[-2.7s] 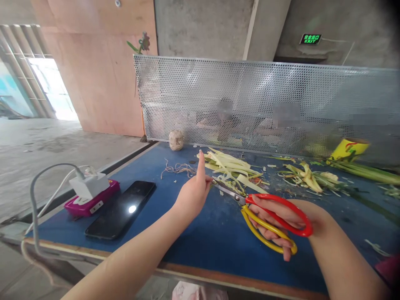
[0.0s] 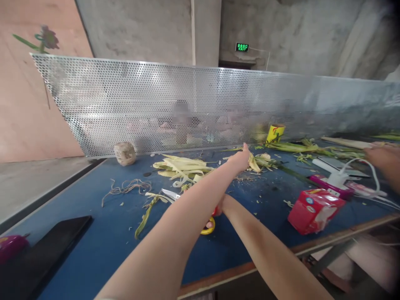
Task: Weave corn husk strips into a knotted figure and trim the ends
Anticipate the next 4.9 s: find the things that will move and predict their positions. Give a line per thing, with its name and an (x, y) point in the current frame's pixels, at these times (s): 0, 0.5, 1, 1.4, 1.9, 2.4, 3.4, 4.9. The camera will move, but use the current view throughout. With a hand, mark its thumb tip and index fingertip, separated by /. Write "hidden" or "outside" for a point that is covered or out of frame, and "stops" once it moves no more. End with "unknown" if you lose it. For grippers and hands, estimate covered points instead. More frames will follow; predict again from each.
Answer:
red and yellow scissors: (195, 211) (193, 208) (196, 213) (195, 211) (188, 215) (188, 210) (182, 213) (185, 208)
knotted corn husk figure: (152, 204) (152, 204) (144, 199) (148, 199) (142, 201) (143, 202) (149, 202) (146, 210)
left hand: (260, 165)/(258, 155) (157, 181)/(149, 165) (148, 203)/(148, 182) (144, 194)/(143, 177) (133, 190)/(143, 179) (147, 200)/(149, 180) (154, 200)/(145, 181) (146, 204)/(152, 180)

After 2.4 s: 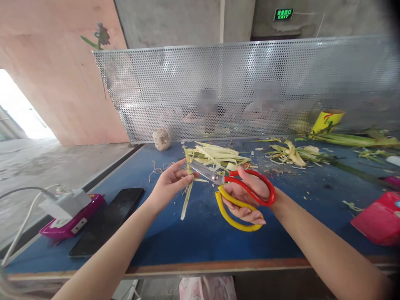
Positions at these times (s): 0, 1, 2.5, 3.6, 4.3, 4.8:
red and yellow scissors: (234, 189) (224, 192) (229, 187) (229, 188) (229, 185) (227, 172)
knotted corn husk figure: (189, 178) (193, 179) (193, 185) (196, 187) (196, 190) (203, 190)
left hand: (193, 176)/(190, 159) (199, 177)/(186, 160) (195, 179)/(193, 160) (197, 182)/(199, 162) (199, 184)/(201, 166) (205, 190)/(191, 163)
right hand: (234, 165)/(232, 206) (209, 196)/(218, 192) (219, 178)/(223, 200) (221, 176)/(220, 200) (221, 174)/(221, 195) (214, 176)/(223, 175)

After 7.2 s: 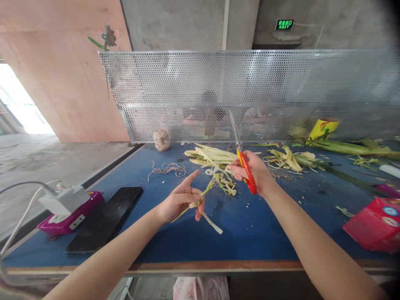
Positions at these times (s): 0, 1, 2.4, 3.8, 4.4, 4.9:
red and yellow scissors: (243, 161) (225, 183) (226, 176) (234, 167) (231, 171) (230, 174)
knotted corn husk figure: (201, 199) (172, 181) (182, 184) (173, 183) stops
left hand: (201, 199)/(201, 171) (175, 184)/(181, 155) (192, 190)/(194, 159) (221, 196)/(237, 174) (278, 157)/(297, 137) (211, 196)/(221, 169)
right hand: (227, 168)/(239, 161) (213, 193)/(222, 180) (216, 183)/(225, 174) (225, 169)/(232, 163) unknown

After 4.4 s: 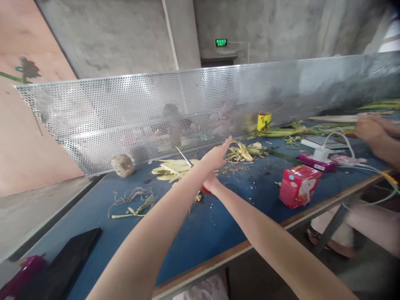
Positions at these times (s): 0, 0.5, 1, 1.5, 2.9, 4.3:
red and yellow scissors: (193, 182) (193, 185) (188, 193) (184, 204) stops
knotted corn husk figure: (137, 212) (137, 212) (135, 216) (126, 203) (165, 191) (150, 191)
left hand: (224, 160)/(233, 140) (169, 216)/(173, 187) (128, 218)/(125, 192) (117, 192)/(113, 173) (160, 195)/(163, 177) (154, 189)/(145, 180)

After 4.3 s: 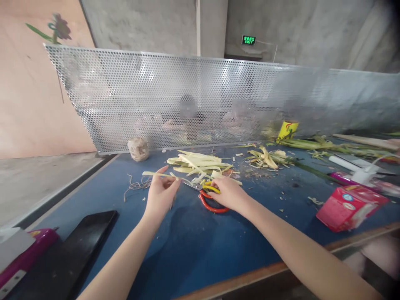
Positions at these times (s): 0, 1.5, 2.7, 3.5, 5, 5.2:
knotted corn husk figure: (174, 179) (209, 219) stops
thin whitish corn husk strip: hidden (202, 159) (196, 181) (199, 198) (200, 196) (193, 192)
left hand: (184, 177)/(171, 166) (192, 200)/(198, 184) (184, 187)/(186, 173) (201, 189)/(197, 172) (201, 186)/(190, 171) (194, 180)/(185, 169)
right hand: (210, 191)/(211, 189) (200, 157)/(198, 163) (208, 177)/(207, 182) (202, 182)/(198, 181) (201, 182)/(201, 182) (206, 183)/(204, 179)

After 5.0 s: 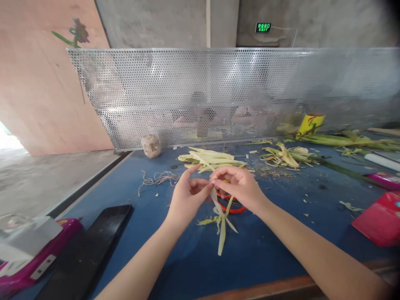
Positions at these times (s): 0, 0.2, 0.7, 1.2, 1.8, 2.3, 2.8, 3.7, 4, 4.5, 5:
red and yellow scissors: (227, 198) (227, 198) (222, 196) (228, 171) (227, 187) (228, 187) (228, 186) (231, 184) (230, 189) (229, 201) (235, 205)
thin whitish corn husk strip: (214, 194) (206, 189) (206, 191) (197, 190) (182, 179) (189, 184) (190, 187) (192, 191) (191, 191) (188, 181) (214, 192)
left hand: (215, 183)/(202, 167) (208, 177)/(197, 166) (207, 178)/(200, 169) (197, 171)/(188, 163) (181, 167)/(167, 157) (189, 169)/(173, 156) (191, 169)/(176, 158) (194, 171)/(178, 159) (195, 171)/(184, 162) (188, 167)/(176, 158) (215, 181)/(204, 167)
right hand: (215, 180)/(214, 180) (219, 181)/(217, 177) (230, 197)/(223, 190) (232, 177)/(231, 162) (221, 194)/(225, 172) (220, 193)/(225, 176) (223, 192)/(229, 178) (225, 187)/(229, 176) (225, 192)/(230, 183) (227, 198)/(230, 192) (212, 196)/(210, 191)

